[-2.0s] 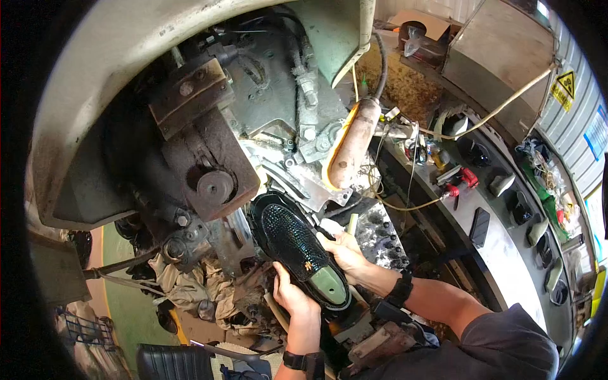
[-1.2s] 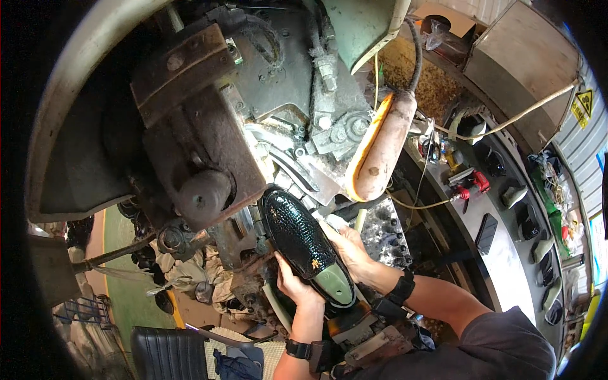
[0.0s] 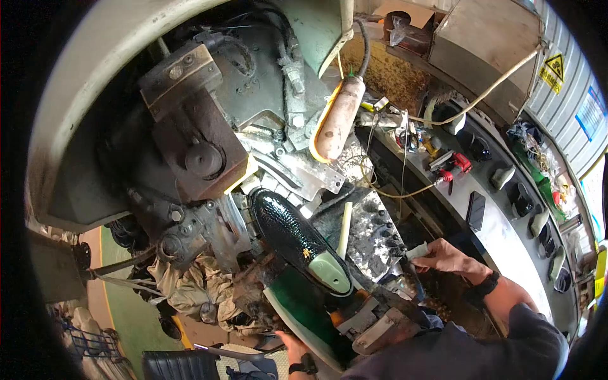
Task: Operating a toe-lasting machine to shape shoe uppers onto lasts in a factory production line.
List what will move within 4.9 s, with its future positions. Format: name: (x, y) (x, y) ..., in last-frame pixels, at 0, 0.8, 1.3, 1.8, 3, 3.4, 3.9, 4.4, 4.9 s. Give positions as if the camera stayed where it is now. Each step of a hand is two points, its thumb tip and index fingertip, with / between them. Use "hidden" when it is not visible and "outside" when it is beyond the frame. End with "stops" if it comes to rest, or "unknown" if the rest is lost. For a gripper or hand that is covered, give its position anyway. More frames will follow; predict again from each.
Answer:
black textured loafer on a green last: hidden hidden (270, 342) (409, 283) (552, 356) stops
black leather shoe upper: (562, 280) (562, 280) (562, 280) (562, 280) (562, 280) (562, 280) (554, 298) (543, 328) (540, 323)
green shoe last: (557, 263) (557, 263) (557, 263) (557, 263) (557, 263) (557, 263) (557, 263) (557, 273) (550, 288)
left hand: (279, 326)/(292, 322) (334, 318)/(320, 311) (204, 364)/(209, 342) (421, 245)/(424, 241) (498, 269)/(495, 265) (524, 270)/(523, 268) (540, 295)/(538, 293) (551, 290)/(555, 266) (540, 293)/(548, 293)
right hand: (417, 260)/(412, 258) (417, 265)/(412, 261) (391, 367)/(363, 323) (485, 333)/(506, 284) (555, 290)/(558, 291) (552, 306)/(552, 303) (556, 311)/(555, 320) (542, 344)/(536, 344) (535, 344)/(534, 337)

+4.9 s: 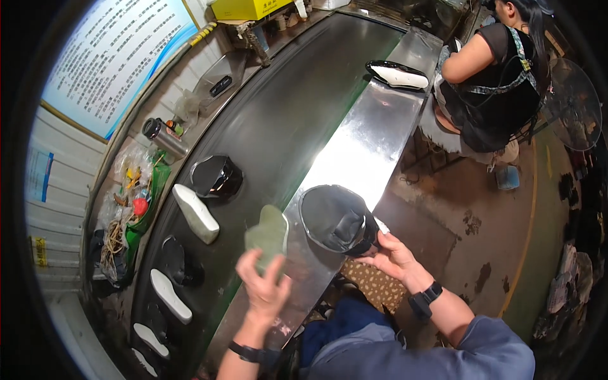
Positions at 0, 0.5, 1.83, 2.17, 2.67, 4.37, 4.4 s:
black leather shoe upper: (337, 220) (289, 312) (297, 296) (287, 286) (298, 296) outside outside
green shoe last: (267, 240) (268, 317) (286, 288) (295, 294) (306, 301) outside outside
left hand: (282, 275)/(279, 259) (294, 314)/(304, 300) (263, 264)/(270, 266) (251, 251)/(252, 255) (282, 269)/(262, 274) outside outside
right hand: (382, 232)/(365, 225) (317, 327)/(314, 300) (342, 327)/(334, 320) (315, 318)/(319, 283) (338, 318)/(322, 295) outside outside

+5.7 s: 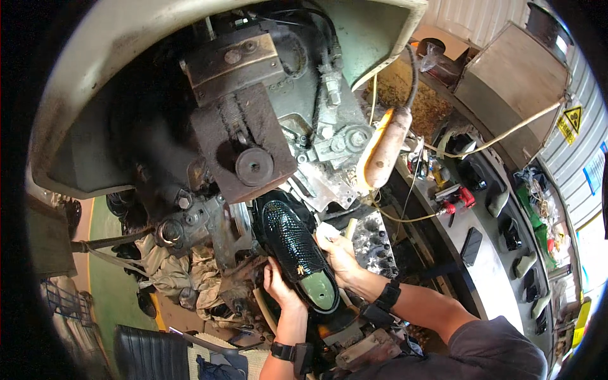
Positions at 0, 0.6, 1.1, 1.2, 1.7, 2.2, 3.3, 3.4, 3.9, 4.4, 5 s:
black textured loafer on a green last: hidden hidden hidden hidden hidden (306, 363) (491, 328) (496, 347) outside stops
black leather shoe upper: (541, 323) (541, 323) (541, 323) (541, 323) (541, 323) (541, 323) (541, 323) (541, 323) (541, 323) (558, 320) (551, 334)
green shoe last: (540, 306) (540, 306) (540, 306) (540, 306) (540, 306) (540, 306) (540, 306) (540, 306) (540, 306) (540, 306) (545, 322)
left hand: (267, 260)/(278, 254) (268, 259)/(276, 249) (283, 295)/(283, 292) (302, 312)/(296, 305) (307, 323)/(310, 318) (301, 369)/(288, 355) (472, 305)/(467, 301) (481, 308)/(477, 305) (488, 305)/(481, 304) (474, 305)/(468, 303) (481, 307)/(474, 306)
right hand: (314, 235)/(310, 235) (314, 230)/(306, 231) (371, 245)/(370, 239) (392, 259)/(396, 257) (394, 272)/(396, 271) (412, 245)/(408, 245) (502, 335)/(501, 330) (508, 359)/(504, 358) (531, 350)/(528, 358) (554, 328)/(552, 330) (518, 340)/(525, 338)

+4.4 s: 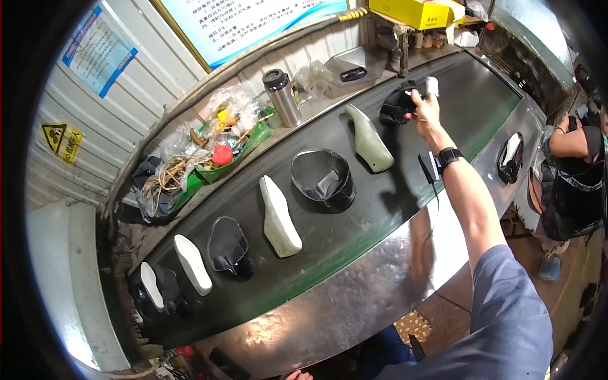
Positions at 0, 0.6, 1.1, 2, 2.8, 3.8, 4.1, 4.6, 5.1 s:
black leather shoe upper: (399, 104) (435, 150) (370, 307) (344, 346) (326, 334) outside outside hidden hidden
green shoe last: (370, 140) (393, 180) (342, 335) (331, 356) (335, 346) outside outside hidden hidden
left hand: (302, 376)/(301, 371) (308, 363)/(309, 358) (346, 340)/(356, 326) (300, 323)/(323, 321) (299, 305)/(283, 299) outside outside unknown
right hand: (413, 90)/(416, 87) (410, 215)/(411, 188) (381, 353)/(385, 338) (390, 373)/(381, 369) (357, 364)/(350, 338) outside outside outside outside

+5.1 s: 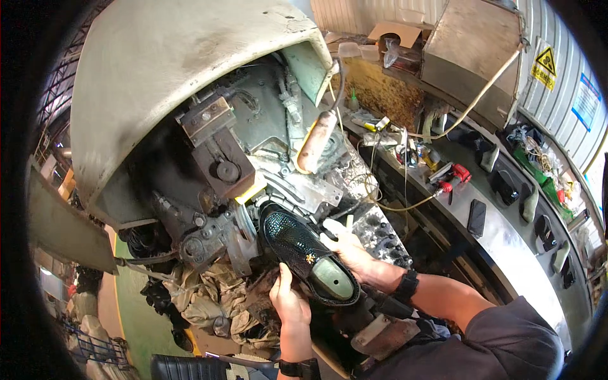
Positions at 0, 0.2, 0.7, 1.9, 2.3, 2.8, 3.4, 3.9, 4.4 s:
black leather shoe upper: hidden hidden hidden hidden hidden hidden (290, 368) (453, 318) (541, 281)
green shoe last: hidden hidden hidden hidden hidden hidden (306, 370) (487, 330) (550, 285)
black leather shoe upper: (300, 249) (292, 240) (292, 238) (291, 238) (296, 235) (297, 242) (297, 242) (297, 242) hidden
green shoe last: (315, 263) (307, 254) (309, 253) (307, 255) (312, 253) (310, 258) (310, 258) (310, 258) hidden
left hand: (282, 265)/(292, 256) (276, 259)/(286, 253) (277, 261)/(290, 258) (280, 265)/(289, 256) (281, 264)/(292, 254) (323, 338)/(323, 327) (237, 360)/(223, 340) (418, 292)/(394, 265) (491, 263)/(486, 259)
right hand: (320, 236)/(323, 224) (312, 232)/(316, 223) (314, 233)/(312, 226) (317, 234)/(311, 230) (321, 233)/(315, 228) (380, 246)/(388, 237) (378, 355)/(343, 318) (415, 358)/(416, 314) (524, 296)/(520, 289)

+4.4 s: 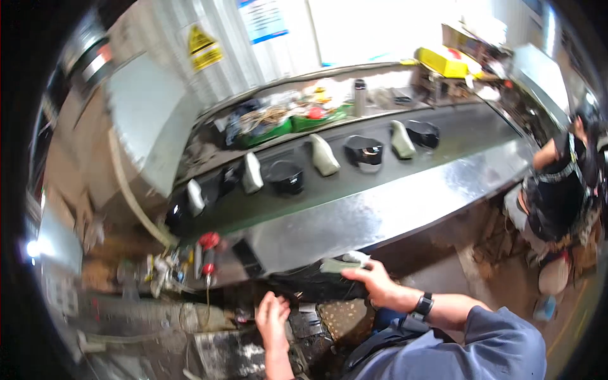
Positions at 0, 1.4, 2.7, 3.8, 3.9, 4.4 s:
black leather shoe upper: (313, 282) hidden (476, 138) stops
green shoe last: (330, 273) hidden (476, 138) stops
black leather shoe upper: (423, 133) (445, 129) (384, 206) (344, 236) (345, 237) (335, 238)
green shoe last: (402, 140) (415, 134) (331, 242) (352, 247) (354, 248) (347, 249)
left hand: (273, 300)/(274, 295) (317, 273)/(313, 273) (342, 247)/(337, 245) (322, 221)/(313, 226) (329, 223)/(315, 226) (314, 227)/(307, 235)
right hand: (345, 274)/(343, 262) (417, 159)/(421, 146) (416, 224)/(409, 219) (370, 270)/(366, 239) (371, 269)/(366, 240) (366, 268)/(354, 238)

